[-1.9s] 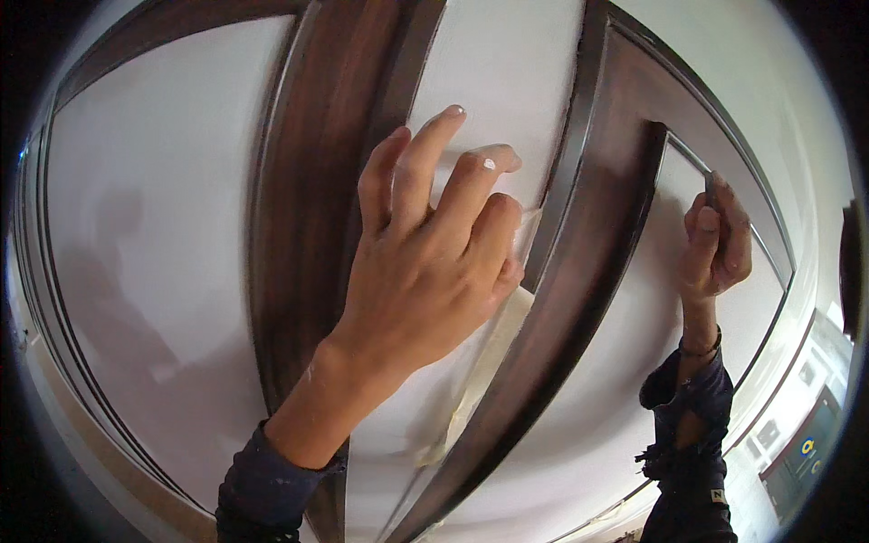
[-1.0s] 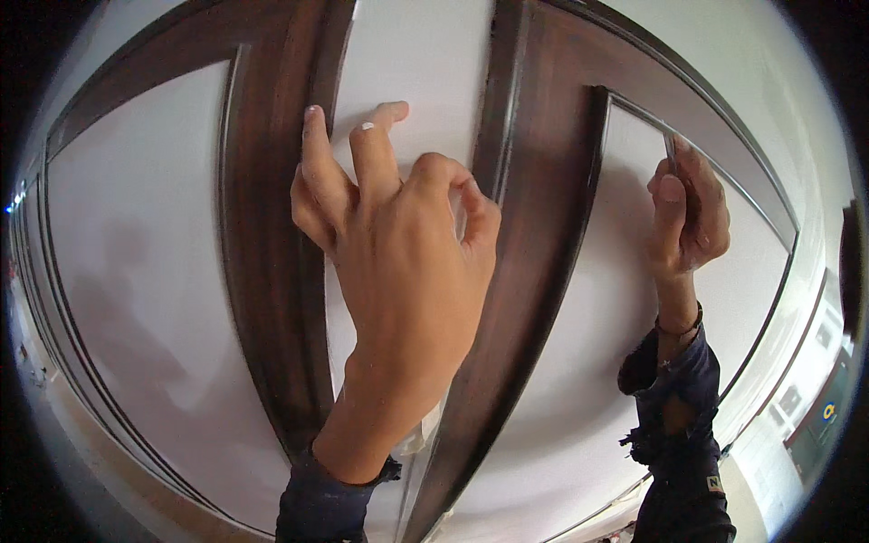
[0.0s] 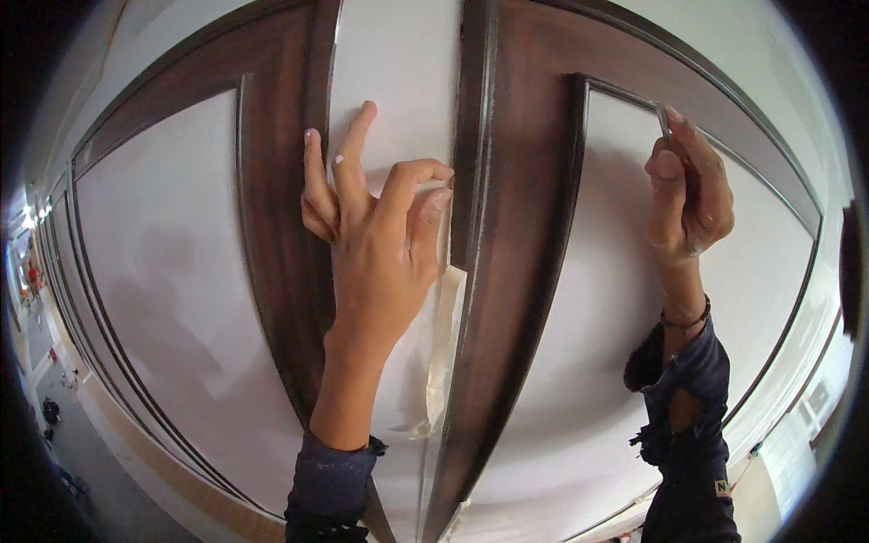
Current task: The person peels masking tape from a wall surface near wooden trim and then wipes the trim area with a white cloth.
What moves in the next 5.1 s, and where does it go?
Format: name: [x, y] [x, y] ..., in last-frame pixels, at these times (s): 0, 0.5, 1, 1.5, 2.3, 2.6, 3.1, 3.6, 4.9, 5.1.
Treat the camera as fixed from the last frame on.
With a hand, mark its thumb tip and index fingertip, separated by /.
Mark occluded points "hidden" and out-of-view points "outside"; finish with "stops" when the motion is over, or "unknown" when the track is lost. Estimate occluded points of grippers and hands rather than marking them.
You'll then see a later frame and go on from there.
cream masking tape strip: [443, 350] [443, 350] [443, 350] [443, 350] [443, 350] [443, 350] [458, 285] [451, 252] [435, 237] [429, 245]
small metal blade: [664, 122] [665, 116] [672, 117] [675, 116] [683, 116] [681, 118] [675, 109] [675, 105] hidden hidden
left hand: [429, 195]/[435, 182] [441, 175]/[446, 175] [434, 190]/[453, 170] [436, 199]/[454, 180] [444, 190]/[450, 184] [437, 199]/[449, 190] [493, 290]/[451, 279] [426, 256]/[421, 253] [466, 277]/[464, 269] [464, 278]/[461, 278]
right hand: [661, 146]/[668, 110] [663, 141]/[671, 105] [673, 140]/[675, 106] [678, 138]/[677, 103] [689, 139]/[687, 102] [686, 138]/[686, 103] [679, 134]/[678, 100] [682, 134]/[682, 101] [689, 116]/[685, 83] [674, 125]/[675, 94]

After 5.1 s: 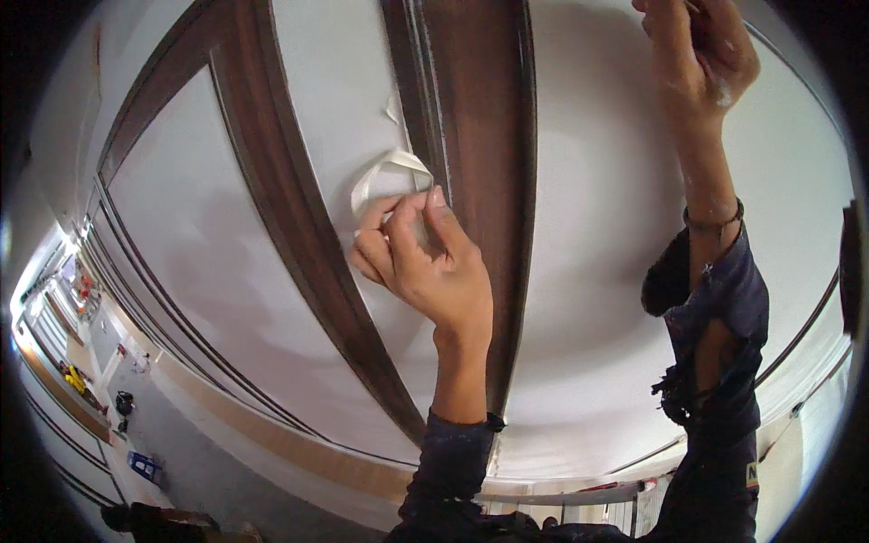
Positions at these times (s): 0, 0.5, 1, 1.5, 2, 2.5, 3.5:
cream masking tape strip: [387, 168] [380, 177] [393, 183] [410, 177] [403, 174] [403, 176] [394, 177]
left hand: [435, 198]/[427, 199] [419, 209]/[413, 206] [344, 217]/[341, 220] [452, 217]/[430, 208] [429, 205]/[421, 209] [420, 208]/[417, 214] [407, 204]/[404, 207]

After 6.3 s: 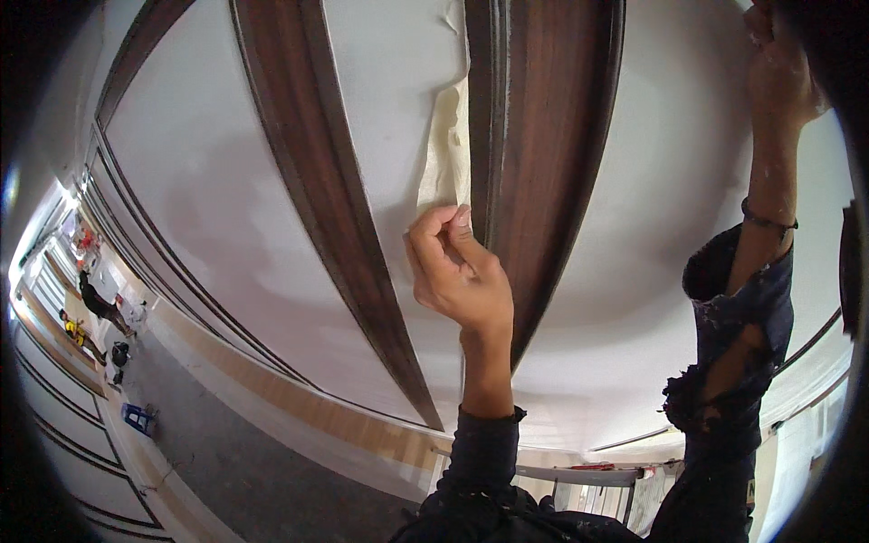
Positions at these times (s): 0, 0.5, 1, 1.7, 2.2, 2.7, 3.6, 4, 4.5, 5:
cream masking tape strip: [447, 152] [450, 148] [450, 149] [472, 169] [470, 255] [462, 129] [467, 168] [462, 148] [457, 226] [477, 201]
left hand: [455, 211]/[450, 212] [454, 206]/[449, 206] [452, 206]/[446, 206] [450, 219]/[450, 206] [506, 107]/[481, 84] [487, 104]/[473, 78] [462, 52]/[466, 34] [449, 71]/[453, 52] [490, 18]/[479, 3] outside/[475, 4]

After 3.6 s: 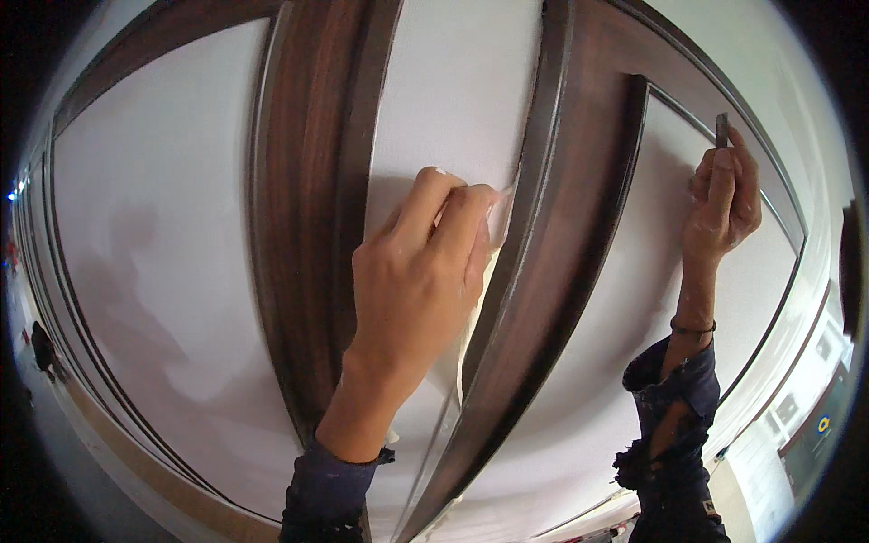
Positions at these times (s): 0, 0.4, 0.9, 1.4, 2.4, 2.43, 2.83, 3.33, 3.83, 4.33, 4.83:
cream masking tape strip: [471, 323] [470, 306] [462, 374] [475, 350] [480, 334] [480, 334] [487, 321] [476, 320] [455, 330] [462, 322] [451, 324]
small metal blade: [721, 130] [724, 126] [717, 126] [725, 133] [726, 131] [727, 131] [731, 132] [750, 134] [745, 135] [743, 135] [739, 130]
left hand: [475, 211]/[487, 197] [462, 228]/[474, 214] [510, 184]/[503, 166] [514, 162]/[493, 162] [494, 183]/[489, 174] [495, 182]/[491, 173] [509, 171]/[504, 156] [512, 162]/[484, 162] [474, 169]/[459, 171] [455, 202]/[446, 191] [484, 187]/[503, 164]
right hand: [725, 157]/[727, 125] [728, 153]/[729, 120] [720, 153]/[722, 123] [722, 156]/[727, 128] [722, 155]/[727, 128] [723, 154]/[727, 127] [732, 158]/[737, 129] [748, 163]/[756, 133] [752, 156]/[753, 128] [746, 161]/[748, 130] [747, 150]/[742, 120]

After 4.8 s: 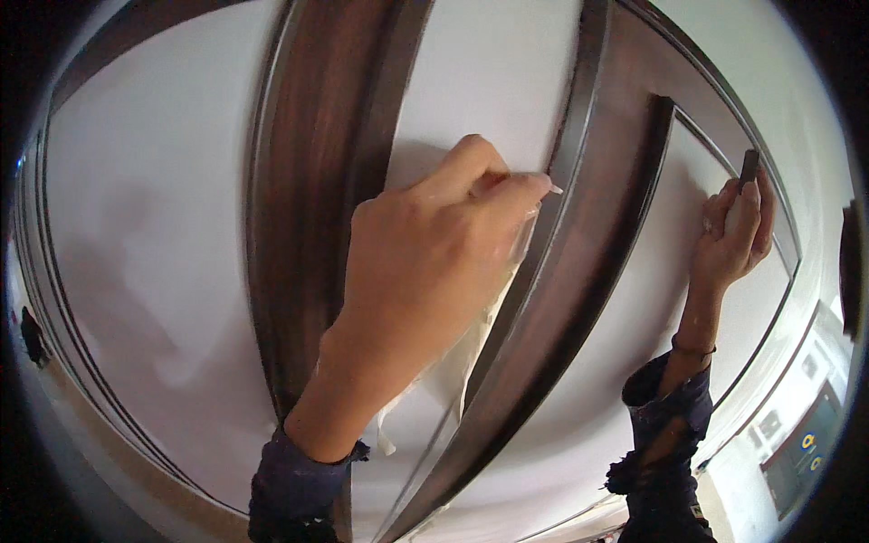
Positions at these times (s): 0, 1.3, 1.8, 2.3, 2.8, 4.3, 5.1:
cream masking tape strip: [472, 346] [472, 330] [464, 416] [433, 353] [407, 401] [407, 355] [442, 342]
small metal blade: [748, 168] [763, 172] [760, 169] [766, 164] [767, 154] [700, 181] [686, 346]
left hand: [513, 209]/[536, 187] [415, 357]/[418, 337] [523, 303]/[519, 279] [403, 325]/[411, 312] [334, 455]/[322, 455] [401, 424]/[391, 412] [423, 347]/[442, 325]
right hand: [753, 188]/[751, 159] [766, 195]/[766, 160] [761, 193]/[761, 162] [767, 187]/[767, 158] [765, 177]/[759, 155] [704, 207]/[706, 181] [689, 361]/[689, 334]

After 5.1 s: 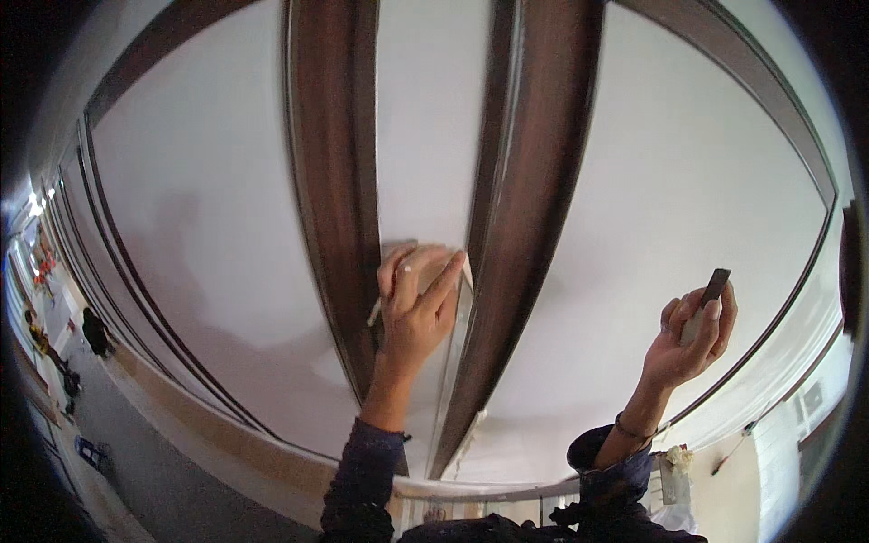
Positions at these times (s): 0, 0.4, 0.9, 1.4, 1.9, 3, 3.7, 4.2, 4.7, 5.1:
cream masking tape strip: [464, 269] [438, 267] stops
small metal blade: [716, 286] [633, 328] [506, 394] [434, 400] hidden hidden hidden hidden hidden hidden
left hand: [446, 274]/[460, 251] [452, 276]/[464, 254] [453, 411]/[447, 393] [432, 400]/[445, 388] [460, 323]/[444, 305] [453, 322]/[452, 298] [452, 312]/[449, 293] [453, 339]/[452, 328] [450, 358]/[450, 335] [450, 355]/[446, 341]
right hand: [717, 305]/[721, 273] [639, 342]/[635, 320] [511, 404]/[517, 367] [561, 359]/[565, 330] [572, 341]/[570, 330] [558, 359]/[558, 349] [555, 354]/[559, 346] [559, 346]/[568, 346] [577, 341]/[580, 345] [603, 340]/[616, 340]

